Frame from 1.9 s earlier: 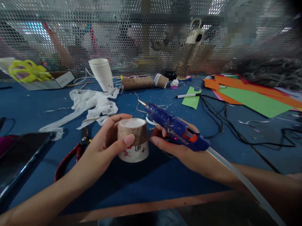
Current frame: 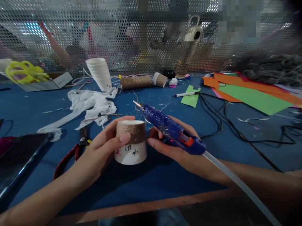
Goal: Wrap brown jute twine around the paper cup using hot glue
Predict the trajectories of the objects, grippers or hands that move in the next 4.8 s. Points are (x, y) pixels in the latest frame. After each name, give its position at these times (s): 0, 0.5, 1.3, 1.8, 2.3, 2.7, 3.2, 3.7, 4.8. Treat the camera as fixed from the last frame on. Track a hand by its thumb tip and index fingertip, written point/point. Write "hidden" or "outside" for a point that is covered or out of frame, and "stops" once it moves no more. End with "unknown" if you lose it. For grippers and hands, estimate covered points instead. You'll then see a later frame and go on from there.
paper cup wrapped with jute twine: (131, 142) (131, 144) (121, 137) (116, 132) (112, 130) stops
blue hot glue gun: (170, 129) (170, 130) (180, 125) (177, 130) (180, 123) (181, 135) (182, 139) stops
left hand: (132, 132)/(133, 119) (131, 135)/(134, 119) (119, 124)/(125, 114) (110, 117)/(123, 113) (106, 115)/(118, 112) (105, 115)/(117, 113) (107, 119)/(117, 110) (105, 119)/(114, 106) (107, 120)/(115, 107)
right hand: (150, 145)/(159, 138) (150, 150)/(160, 140) (156, 144)/(162, 135) (157, 149)/(158, 145) (155, 133)/(165, 141) (162, 140)/(171, 147) (165, 144)/(174, 147) (164, 143)/(175, 146) (165, 146)/(175, 147)

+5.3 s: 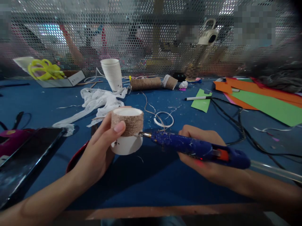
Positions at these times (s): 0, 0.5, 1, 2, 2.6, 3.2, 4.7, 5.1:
paper cup wrapped with jute twine: (127, 131) (127, 131) (127, 130) (143, 139) (146, 141) (148, 143) (136, 136) (130, 131)
blue hot glue gun: (197, 148) (197, 146) (199, 144) (198, 128) (191, 124) (194, 126) (203, 137) (196, 131)
left hand: (126, 121)/(129, 108) (123, 117)/(130, 108) (122, 114)/(131, 107) (143, 128)/(143, 119) (142, 136)/(144, 119) (143, 137)/(148, 121) (133, 124)/(138, 114) (124, 119)/(133, 109)
right hand: (177, 151)/(190, 153) (179, 150)/(191, 153) (179, 145)/(190, 151) (165, 137)/(182, 144) (165, 138)/(172, 142) (166, 140)/(180, 144) (174, 154)/(175, 154) (175, 142)/(177, 152)

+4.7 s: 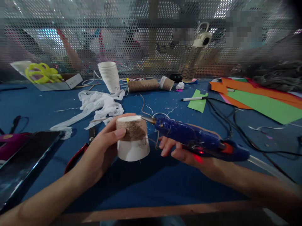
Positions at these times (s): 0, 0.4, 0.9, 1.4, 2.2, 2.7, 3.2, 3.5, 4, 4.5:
paper cup wrapped with jute twine: (133, 137) (126, 133) (125, 133) (124, 132) stops
blue hot glue gun: (196, 137) (190, 131) (192, 138) (194, 142) (194, 144) (192, 147) stops
left hand: (129, 126)/(135, 116) (120, 121)/(129, 111) (118, 121)/(127, 110) (118, 122)/(126, 111) (120, 123)/(125, 111) (124, 126)/(126, 110) (123, 125)/(127, 110) (120, 124)/(126, 111) (119, 120)/(126, 108) (119, 118)/(127, 108)
right hand: (168, 153)/(171, 154) (170, 143)/(173, 152) (169, 146)/(181, 155) (170, 149)/(181, 158) (172, 150)/(186, 157) (173, 153)/(186, 159) (173, 154)/(186, 160) (173, 151)/(185, 158) stops

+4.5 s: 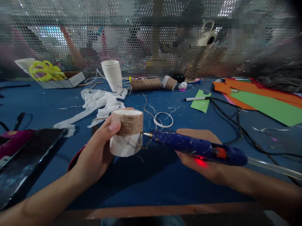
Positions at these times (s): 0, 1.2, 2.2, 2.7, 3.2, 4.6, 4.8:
paper cup wrapped with jute twine: (126, 132) (140, 137) (139, 137) (142, 139) (145, 140) stops
blue hot glue gun: (197, 147) (195, 136) (194, 129) (188, 126) (188, 126) (190, 130) (190, 130)
left hand: (124, 117)/(130, 107) (142, 127)/(137, 118) (143, 128)/(138, 118) (145, 133)/(140, 119) (145, 137)/(143, 121) (142, 136)/(146, 121) (143, 133)/(147, 121)
right hand: (177, 151)/(189, 158) (163, 145)/(174, 147) (162, 141)/(177, 143) (162, 137)/(174, 142) (164, 136)/(173, 142) (164, 140)/(176, 142) (163, 143)/(176, 143)

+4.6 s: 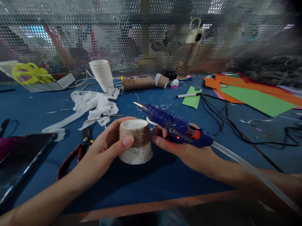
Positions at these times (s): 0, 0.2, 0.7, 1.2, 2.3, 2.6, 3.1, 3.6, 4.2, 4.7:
paper cup wrapped with jute twine: (135, 141) (135, 141) (135, 144) (135, 144) (127, 140) (125, 138) (115, 135) (113, 135) (115, 135) (116, 134)
blue hot glue gun: (176, 126) (177, 126) (172, 132) (173, 132) (174, 131) (185, 129) (187, 140) (188, 142) (191, 148) (192, 151)
left hand: (131, 136)/(135, 121) (131, 133)/(136, 120) (135, 134)/(139, 124) (134, 134)/(139, 122) (126, 130)/(130, 116) (119, 124)/(127, 112) (102, 122)/(117, 106) (99, 122)/(115, 102) (105, 124)/(115, 103) (108, 127)/(118, 109)
right hand: (153, 138)/(164, 139) (152, 141)/(165, 140) (152, 147)/(161, 143) (152, 148)/(161, 143) (152, 149)/(160, 143) (157, 138)/(164, 141) (162, 147)/(173, 155) (166, 145)/(177, 153) (167, 150)/(177, 157) (166, 154)/(177, 159)

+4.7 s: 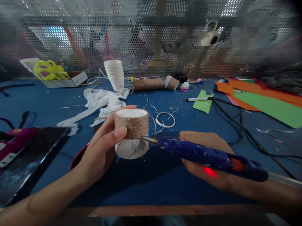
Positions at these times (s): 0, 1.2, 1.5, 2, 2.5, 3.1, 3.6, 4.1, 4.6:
paper cup wrapped with jute twine: (132, 133) (129, 130) (129, 131) (128, 133) (127, 132) (128, 132) (140, 139) (140, 136) (139, 135)
blue hot glue gun: (209, 156) (205, 154) (205, 152) (205, 155) (200, 150) (201, 151) (201, 130) (189, 130) (201, 133)
left hand: (127, 125)/(133, 108) (128, 124)/(131, 106) (125, 121)/(130, 103) (125, 123)/(131, 107) (128, 119)/(137, 116) (125, 117)/(135, 115) (138, 129)/(143, 117) (140, 127)/(141, 117) (140, 125)/(139, 117)
right hand: (178, 157)/(192, 163) (178, 155)/(192, 161) (179, 155)/(195, 159) (178, 156)/(194, 161) (180, 151)/(194, 159) (179, 153)/(193, 160) (169, 141)/(181, 143) (163, 149)/(174, 142) (166, 145)/(178, 142)

